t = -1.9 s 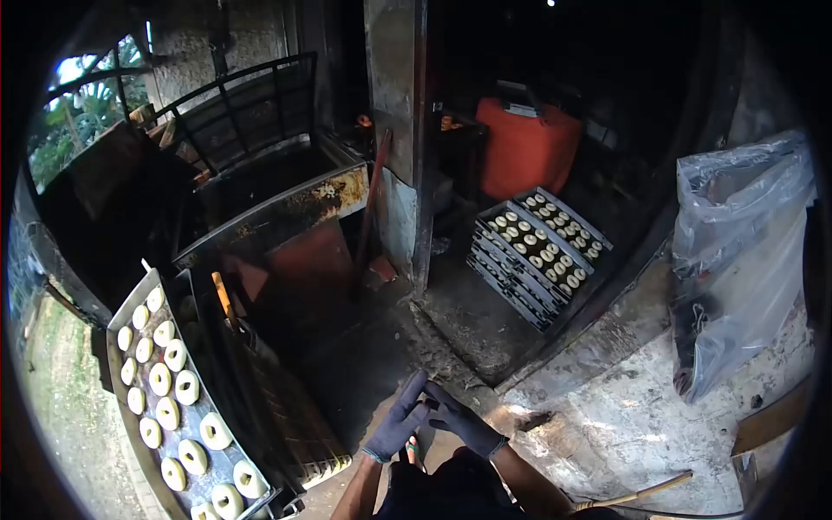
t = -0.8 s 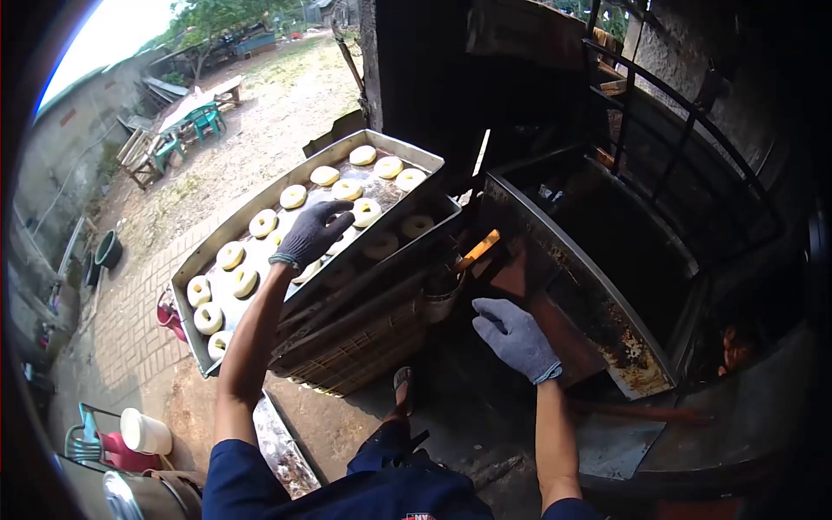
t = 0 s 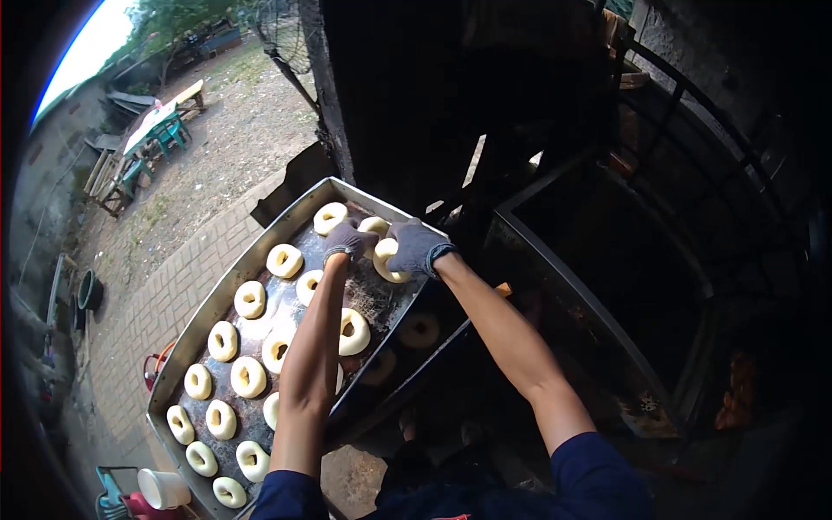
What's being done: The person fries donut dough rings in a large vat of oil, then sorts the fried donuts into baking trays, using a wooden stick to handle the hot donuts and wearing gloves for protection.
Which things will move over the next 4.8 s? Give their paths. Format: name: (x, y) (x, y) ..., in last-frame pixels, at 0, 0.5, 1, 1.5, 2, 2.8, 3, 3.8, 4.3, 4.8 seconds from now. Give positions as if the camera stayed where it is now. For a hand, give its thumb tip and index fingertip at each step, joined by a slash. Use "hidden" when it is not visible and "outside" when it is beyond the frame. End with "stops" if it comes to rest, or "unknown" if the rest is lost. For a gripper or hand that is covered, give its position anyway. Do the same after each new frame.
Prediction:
dough ring: (373, 230) (596, 272) (571, 204) stops
dough ring: (389, 260) (652, 334) (693, 283) stops
dough ring: (285, 260) (285, 260) (285, 260) (291, 256) (608, 276) (583, 237) stops
dough ring: (330, 218) (330, 218) (330, 218) (321, 225) (652, 330) (682, 315) stops
dough ring: (312, 287) (312, 287) (312, 287) (312, 287) (312, 287) (316, 286) (311, 289) (599, 282) (574, 239) (574, 239)
dough ring: (348, 331) (348, 331) (348, 331) (348, 331) (348, 331) (348, 331) (339, 338) (654, 341) (676, 312) (676, 312)
dough ring: (278, 351) (278, 351) (278, 351) (278, 351) (278, 351) (278, 351) (278, 351) (283, 348) (286, 346) (547, 287)
dough ring: (331, 377) (331, 377) (331, 377) (331, 377) (331, 377) (331, 377) (331, 377) (331, 377) (331, 377) (598, 322)
left hand: (374, 239)/(356, 231) (619, 273)/(610, 253) (437, 148)/(423, 141) (291, 255)/(276, 252) (621, 278)/(616, 259) (316, 287)/(308, 267) (317, 289)/(307, 279) (637, 275)/(623, 245) (279, 356)/(270, 329) (581, 295)/(577, 264)
right hand: (391, 268)/(395, 244) (653, 332)/(660, 327) (663, 213)/(671, 197) (320, 220)/(327, 217) (651, 328)/(659, 324) (377, 288)/(372, 276) (331, 339)/(334, 325) (662, 330)/(669, 327) (327, 360)/(327, 343) (605, 326)/(613, 309)

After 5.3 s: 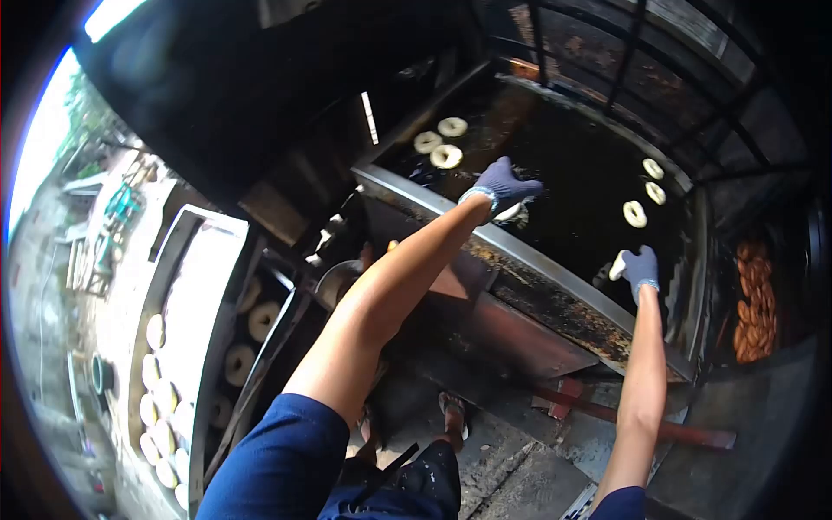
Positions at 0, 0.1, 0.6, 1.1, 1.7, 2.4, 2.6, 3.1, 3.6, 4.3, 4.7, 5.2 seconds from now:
dough ring: (507, 208) (476, 193) (476, 193) (476, 193) hidden hidden hidden hidden hidden hidden hidden hidden
dough ring: (620, 266) (616, 247) (616, 247) (616, 247) hidden hidden hidden hidden hidden hidden hidden hidden
dough ring: hidden hidden (178, 391) (366, 242) (486, 187) (486, 187) (486, 187) (486, 187) hidden hidden hidden hidden
dough ring: hidden hidden (189, 420) (458, 273) (613, 257) (624, 230) (627, 224) (627, 224) hidden hidden hidden hidden
dough ring: hidden hidden hidden hidden hidden (195, 497) (159, 436) (512, 190) (505, 189) (505, 189) (505, 189) hidden
dough ring: (188, 466) (188, 466) (188, 466) hidden hidden (189, 472) (147, 420) (613, 272) (625, 230) (625, 230) (625, 230) hidden
dough ring: (165, 473) (165, 473) (165, 473) (165, 473) (165, 473) (165, 473) (165, 473) (165, 473) (165, 473) (159, 432) (495, 213) (493, 197)
dough ring: (164, 436) (164, 436) (164, 436) (164, 436) (164, 436) (164, 436) (164, 436) (164, 436) (164, 436) (139, 414) (581, 254) (633, 239)
left hand: (543, 189)/(509, 170) (482, 177)/(457, 137) (164, 398)/(157, 392) (347, 253)/(351, 218) (513, 185)/(490, 151) (189, 499)/(185, 497) (160, 444)/(150, 430) (527, 197)/(511, 187) (181, 278)/(161, 247) (158, 441)/(150, 429) (500, 216)/(498, 193) (440, 151)/(416, 114)
right hand: (628, 252)/(638, 246) (621, 210)/(637, 199) (179, 415)/(184, 401) (452, 275)/(463, 253) (616, 232)/(630, 221) (186, 472)/(183, 460) (152, 422)/(147, 403) (612, 265)/(624, 259) (412, 97)/(419, 63) (147, 417)/(145, 404) (581, 253)/(591, 242) (630, 187)/(644, 175)

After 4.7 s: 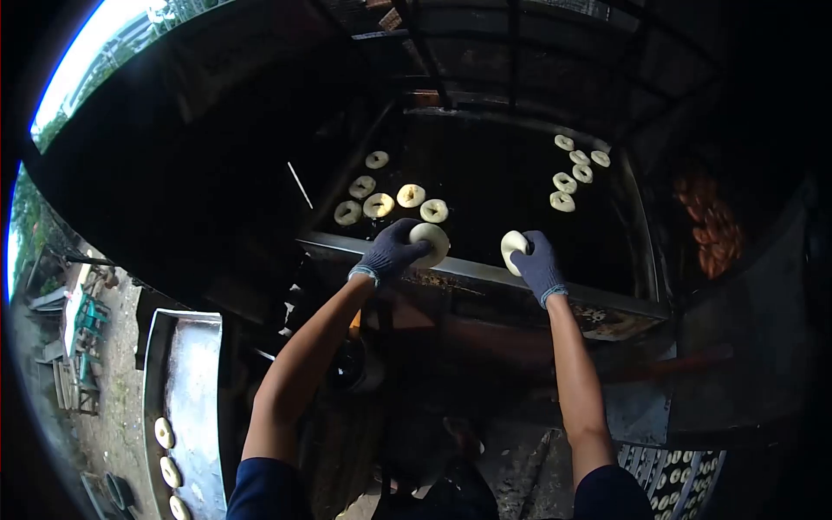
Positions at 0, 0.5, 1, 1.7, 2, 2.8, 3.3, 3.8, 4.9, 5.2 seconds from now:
metal baking tray: (186, 416) (186, 416) (186, 416) (186, 416) (186, 416) (186, 416) (186, 416) (186, 416) outside hidden
dough ring: (515, 252) (562, 220) (562, 220) (562, 220) hidden hidden hidden hidden hidden hidden
dough ring: (170, 471) (170, 471) (173, 470) (420, 227) (418, 212) hidden hidden hidden hidden hidden
dough ring: (164, 433) (164, 433) (164, 433) (513, 247) (569, 262) hidden hidden hidden hidden hidden
dough ring: outside outside outside hidden hidden outside (160, 430) (436, 212) hidden hidden
dough ring: (179, 509) (179, 509) (179, 509) (179, 509) (179, 509) (179, 509) (171, 398) (573, 264) hidden hidden
left hand: (431, 246)/(424, 227) (363, 209)/(336, 181) (157, 470)/(150, 466) (416, 233)/(409, 212) (472, 217)/(451, 214) outside (170, 430)/(167, 412) (454, 216)/(434, 213) outside outside
right hand: (513, 252)/(520, 239) (544, 177)/(555, 160) (150, 418)/(152, 406) (506, 247)/(516, 231) (565, 255)/(573, 247) (160, 488)/(158, 480) (174, 402)/(168, 381) (568, 255)/(577, 247) outside outside

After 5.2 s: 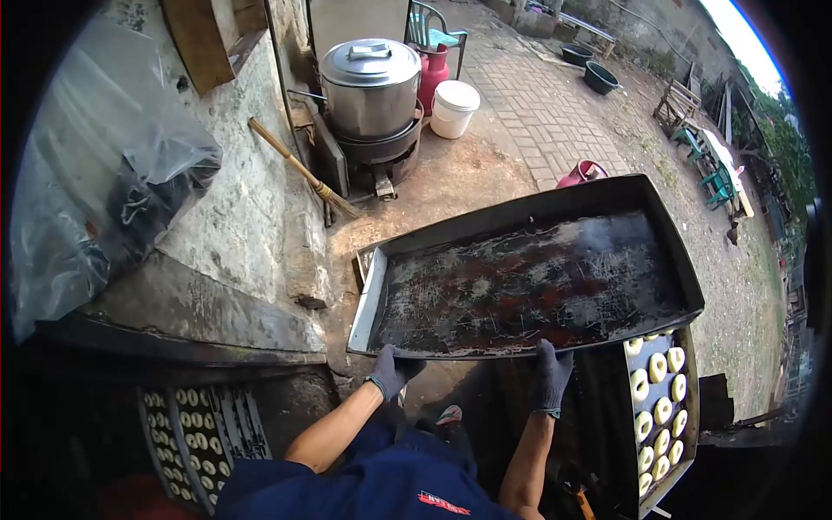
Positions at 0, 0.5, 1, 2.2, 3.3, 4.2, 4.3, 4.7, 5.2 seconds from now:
metal baking tray: (526, 279) (438, 262) (426, 260) (445, 275) stops
dough ring: hidden hidden hidden (673, 460) outside outside stops
dough ring: hidden hidden hidden (648, 486) outside outside stops
dough ring: hidden hidden hidden (674, 454) (674, 454) (669, 452) (671, 455) outside outside
dough ring: hidden hidden hidden (659, 469) (659, 469) (659, 469) (660, 468) outside outside
dough ring: hidden hidden hidden (678, 423) (678, 423) (678, 423) (678, 423) (678, 423) (667, 475)
dough ring: hidden hidden hidden (659, 445) (659, 445) (659, 445) (659, 445) (659, 445) (639, 496)
left hand: (398, 347)/(410, 349) (367, 288)/(370, 297) (383, 329)/(374, 336) (661, 395)/(667, 383) outside (674, 450)/(678, 440) (671, 456)/(672, 444) outside outside
right hand: (543, 341)/(551, 332) (470, 260)/(464, 266) (445, 281)/(445, 288) (622, 519)/(626, 519) outside (671, 493)/(672, 488) (664, 467)/(663, 470) outside outside

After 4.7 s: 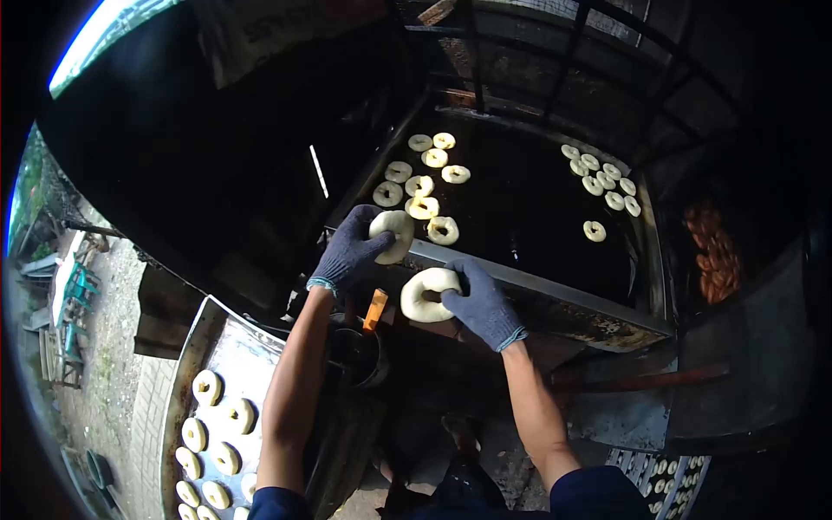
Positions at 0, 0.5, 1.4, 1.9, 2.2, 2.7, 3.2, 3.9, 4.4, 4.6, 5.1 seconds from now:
dough ring: (391, 235) (479, 239) (479, 239) hidden hidden hidden hidden hidden hidden hidden hidden
dough ring: (430, 294) (583, 255) (584, 224) hidden hidden hidden hidden hidden hidden hidden hidden
dough ring: (207, 387) (243, 357) (364, 264) (476, 218) (476, 218) (476, 218) (476, 218) hidden hidden hidden hidden
dough ring: (239, 415) (293, 384) (431, 296) (593, 254) (604, 230) (604, 230) (604, 230) hidden hidden hidden hidden
dough ring: (194, 433) (194, 433) (194, 433) (194, 433) (191, 436) (208, 390) (490, 224) (485, 215) (481, 208) (481, 208) hidden
dough ring: (225, 458) (225, 458) (225, 458) (225, 458) (225, 458) (232, 432) (595, 278) hidden hidden hidden hidden
dough ring: (216, 494) (216, 494) (216, 494) (216, 494) (216, 494) hidden hidden (218, 492) (401, 289) (492, 231) (453, 250)
dough ring: (259, 490) (259, 490) (259, 490) (259, 490) (259, 490) (259, 490) (259, 490) (259, 490) (493, 292) (585, 270) (571, 275)
left hand: (394, 236)/(384, 219) (496, 217)/(465, 189) (366, 267)/(355, 248) (501, 236)/(470, 200) (191, 401)/(180, 394) (206, 398)/(200, 388) (509, 229)/(489, 223) (212, 495)/(200, 490) (404, 299)/(393, 278) (498, 228)/(481, 219) (265, 367)/(231, 340)
right hand: (448, 294)/(449, 271) (584, 234)/(595, 226) (435, 300)/(439, 279) (596, 235)/(610, 223) (309, 283)/(293, 259) (238, 436)/(227, 414) (593, 271)/(601, 264) (244, 470)/(237, 456) (496, 295)/(502, 278) (584, 267)/(591, 258) (511, 204)/(515, 177)

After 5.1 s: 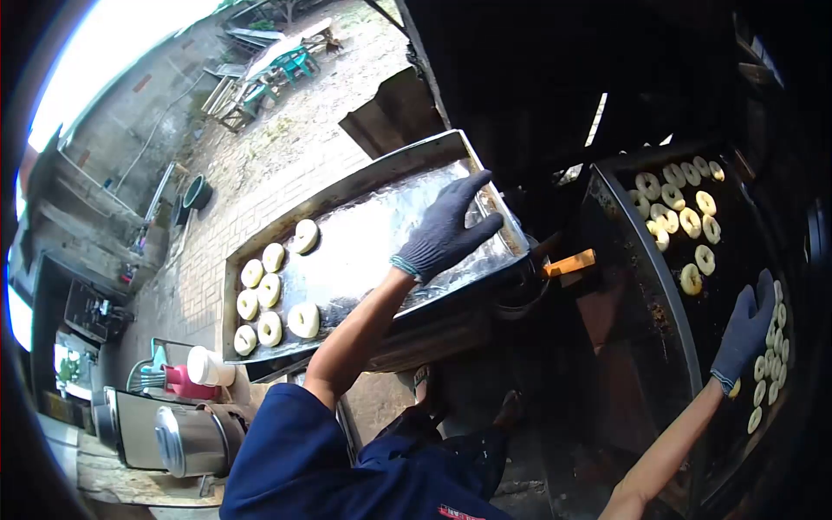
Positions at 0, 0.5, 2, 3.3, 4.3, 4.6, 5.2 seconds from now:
dough ring: (269, 328) (269, 328) (272, 330) (710, 300) (710, 300) (710, 300) hidden
dough ring: (247, 303) (247, 303) (247, 303) (247, 303) (400, 223) (708, 302) (690, 299)
dough ring: (269, 289) (269, 289) (269, 289) (269, 289) (454, 234) (721, 379) hidden
left hand: (499, 220)/(484, 173) (253, 348)/(246, 344) (270, 329)/(265, 327) (690, 299)/(684, 236) (401, 236)/(407, 212) (706, 307)/(705, 285) (441, 151)/(419, 119)
right hand: (750, 288)/(765, 272) (292, 324)/(300, 314) (314, 238)/(321, 225) (765, 336)/(780, 335) (447, 243)/(468, 223) (720, 377)/(730, 375) (757, 240)/(772, 221)

